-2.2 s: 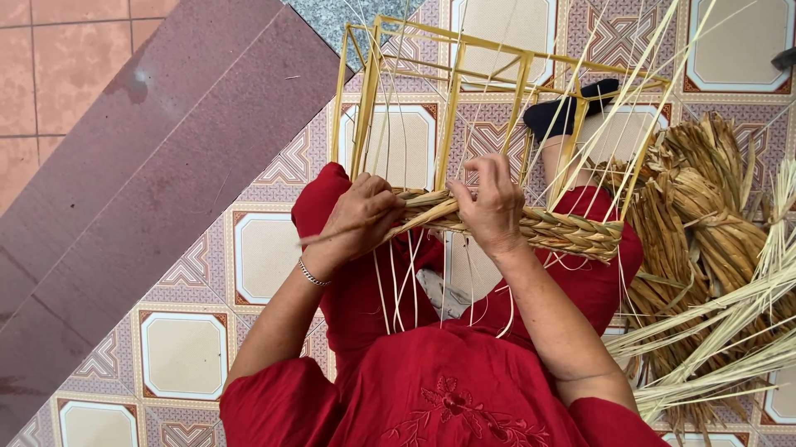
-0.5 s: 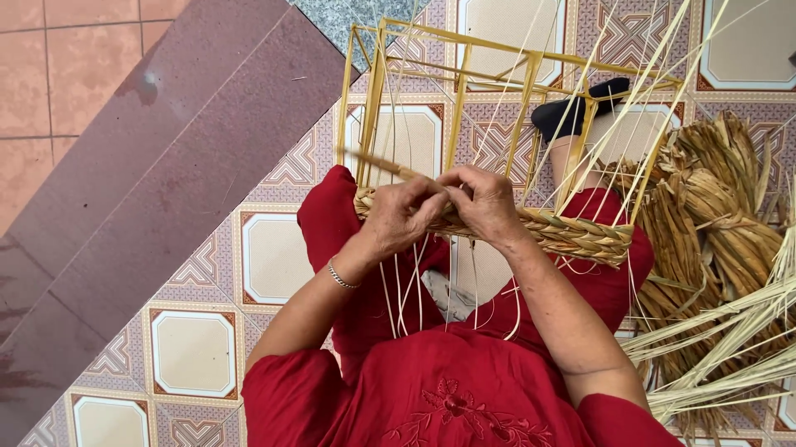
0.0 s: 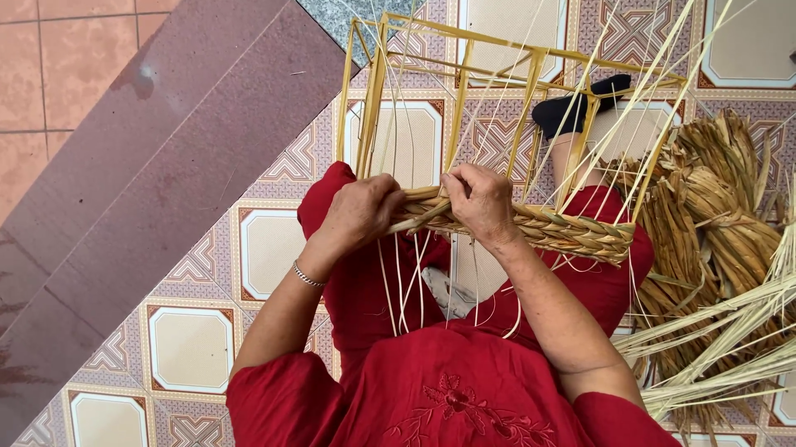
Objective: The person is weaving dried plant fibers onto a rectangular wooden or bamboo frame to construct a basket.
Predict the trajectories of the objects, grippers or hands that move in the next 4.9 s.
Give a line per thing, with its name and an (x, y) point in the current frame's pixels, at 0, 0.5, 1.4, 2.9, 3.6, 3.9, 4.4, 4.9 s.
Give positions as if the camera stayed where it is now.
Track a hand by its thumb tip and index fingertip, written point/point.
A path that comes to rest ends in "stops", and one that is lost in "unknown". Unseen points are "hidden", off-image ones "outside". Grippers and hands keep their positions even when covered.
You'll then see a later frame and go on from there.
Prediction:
yellow basket frame with braided side: (505, 154) (507, 157) (518, 161) (460, 151) (537, 153) (541, 157) (515, 156) (503, 154)
dried brown fiber strand: hidden hidden hidden hidden (692, 178) (584, 272) (183, 224) (345, 190)
left hand: (403, 198)/(393, 195) (407, 204)/(405, 197) (426, 211)/(429, 208) (361, 201)/(349, 194) (420, 174)/(418, 158) (432, 206)/(448, 192) (103, 167)/(116, 153) (423, 196)/(417, 187)
right hand: (445, 176)/(451, 183) (435, 198)/(428, 183) (437, 190)/(436, 175) (657, 233)/(670, 217) (688, 195)/(698, 205) (468, 239)/(474, 238) (447, 185)/(446, 172) (445, 210)/(446, 205)

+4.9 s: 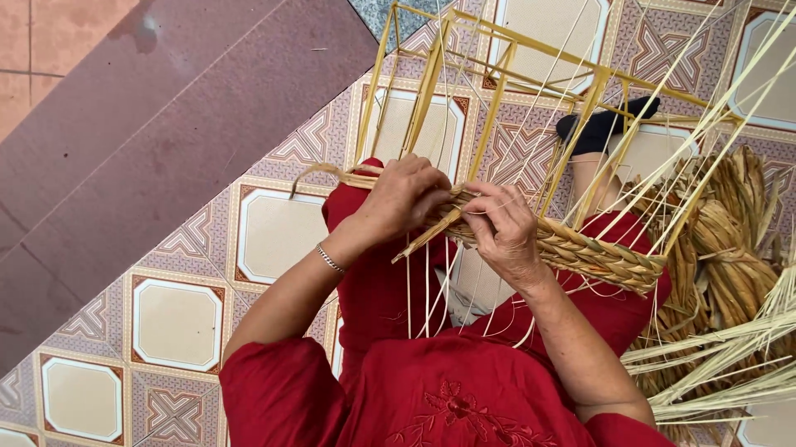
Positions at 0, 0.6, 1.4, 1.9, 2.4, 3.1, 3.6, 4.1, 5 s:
yellow basket frame with braided side: (535, 161) (539, 162) (541, 157) (536, 162) (541, 164) (531, 170) (489, 167) (508, 180) (558, 171)
long dried brown fiber strand: hidden hidden hidden hidden hidden hidden (661, 257) (720, 231) (135, 137)
left hand: (445, 194)/(440, 185) (459, 201)/(453, 192) (436, 213)/(436, 185) (433, 187)/(431, 176) (438, 208)/(435, 191) (399, 192)/(389, 189) (370, 192)/(363, 190) (390, 187)/(382, 177) (43, 176)/(74, 157)
right hand: (466, 211)/(469, 207) (466, 217)/(472, 213) (460, 187)/(457, 175) (458, 193)/(456, 188) (444, 196)/(443, 192) (561, 207)/(560, 200) (653, 259)/(654, 253) (709, 240)/(711, 240) (497, 180)/(497, 169)

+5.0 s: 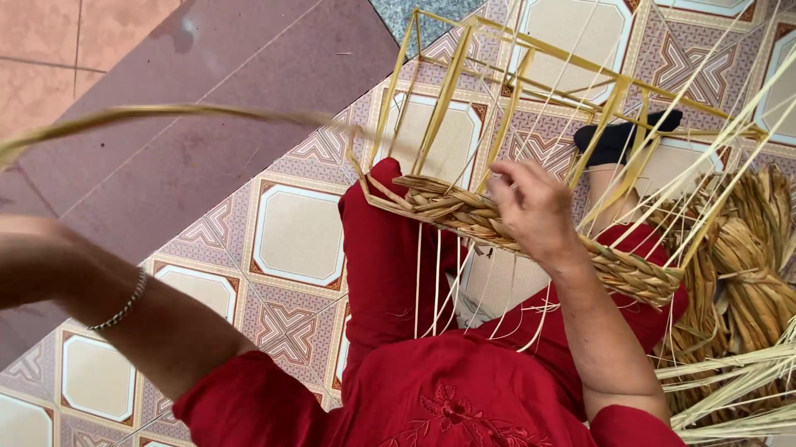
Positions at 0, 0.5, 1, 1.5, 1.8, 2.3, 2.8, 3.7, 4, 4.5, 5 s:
yellow basket frame with braided side: (553, 171) (539, 157) (535, 151) (536, 150) (539, 154) (541, 155) (544, 155) (541, 154) (541, 152) (536, 153) (543, 161)
long dried brown fiber strand: (137, 112) (246, 179) (347, 148) (353, 154) (357, 155) (354, 166) hidden hidden hidden hidden hidden
left hand: (44, 143)/(75, 127) (424, 167)/(420, 155) (444, 188)/(431, 180) (420, 220)/(410, 195) (394, 201)/(386, 189) (430, 168)/(423, 169) (369, 122)/(391, 144) (410, 183)/(407, 176) (417, 191)/(402, 174) (415, 169)/(412, 159) (429, 160)/(426, 132)
right hand: (494, 179)/(494, 168) (452, 193)/(454, 186) (451, 199)/(455, 195) (451, 171)/(465, 154) (443, 188)/(435, 178) (445, 188)/(445, 185) (447, 181)/(446, 180) (440, 177)/(443, 180) (442, 167)/(487, 126) (425, 185)/(425, 172) (441, 167)/(451, 153)

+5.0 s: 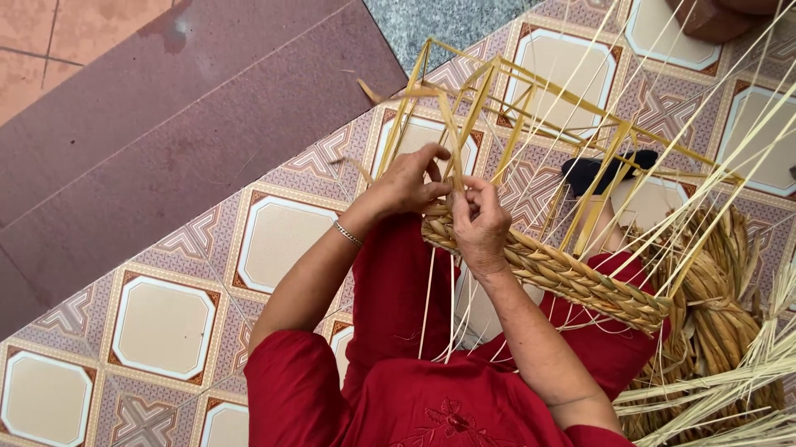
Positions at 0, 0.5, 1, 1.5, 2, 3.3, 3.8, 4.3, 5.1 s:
yellow basket frame with braided side: (553, 192) (552, 189) (552, 185) (546, 183) (543, 196) hidden hidden (464, 153) (541, 200)
tied bundle of thin pale strips: hidden hidden hidden hidden hidden (539, 422) (594, 436) outside outside
left hand: (445, 184)/(442, 156) (440, 172)/(446, 161) (375, 165)/(381, 149) (373, 134)/(368, 144) (380, 140)/(380, 125) unknown
right hand: (457, 191)/(467, 179) (436, 197)/(436, 200) (453, 197)/(452, 176) (636, 243)/(637, 234) (654, 287)/(671, 279) (629, 398)/(637, 400) (653, 416)/(657, 423) outside outside

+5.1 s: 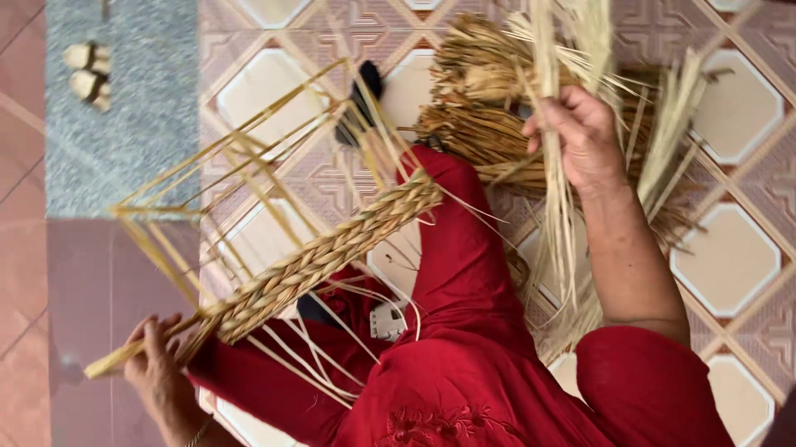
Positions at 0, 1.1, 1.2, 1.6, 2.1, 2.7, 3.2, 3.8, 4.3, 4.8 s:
yellow basket frame with braided side: (286, 217) (263, 228) (263, 228) (263, 228) (263, 228) (263, 228) (267, 226) (256, 238) (225, 263) (202, 289)
tied bundle of thin pale strips: (551, 137) (306, 188) (310, 184) (313, 182) (284, 169) (301, 155) (576, 70) hidden hidden hidden
single thin pale strip: hidden (264, 242) (246, 246) (163, 292) (185, 266) (173, 278) (156, 346) (203, 371) (203, 409) (195, 409)
left hand: (151, 324)/(155, 320) (223, 248)/(237, 241) (187, 258)/(201, 250) (76, 330)/(81, 319) (248, 256)/(245, 225) (247, 249)/(265, 241) (168, 346)/(174, 331) (220, 374)/(219, 366) (235, 410)/(234, 399) (246, 403)/(243, 397)
right hand: (547, 105)/(545, 109) (308, 206)/(308, 204) (316, 202)/(317, 200) (318, 202)/(320, 197) (314, 193)/(320, 188) (336, 183)/(340, 179) (609, 48)/(597, 59) (539, 113)/(535, 107) (224, 372)/(201, 357) (194, 383)/(186, 367)

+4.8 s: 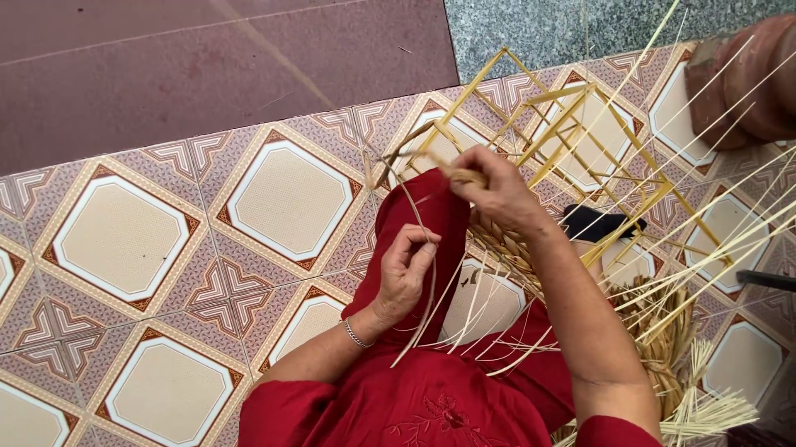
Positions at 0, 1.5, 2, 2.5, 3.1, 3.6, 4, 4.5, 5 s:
yellow basket frame with braided side: (575, 201) (581, 195) (585, 196) (583, 200) (579, 202) (584, 213) (580, 212) (580, 211) (583, 217)
single thin pale strip: (404, 189) (456, 196) (464, 202) (454, 212) stops
left hand: (431, 245)/(435, 240) (469, 207)/(475, 196) (491, 199)/(478, 179) (482, 179)/(473, 172) (479, 180)/(486, 183) (498, 194)/(499, 178) (489, 196)/(499, 160) (489, 180)/(489, 176) (483, 184)/(477, 183)
right hand: (447, 191)/(455, 175) (466, 162)/(471, 159) (487, 177)/(488, 171) (498, 179)/(500, 174) (515, 191)/(515, 169) (533, 180)/(537, 180) (507, 195)/(524, 175) (507, 182)/(512, 174) (555, 173)/(556, 187)

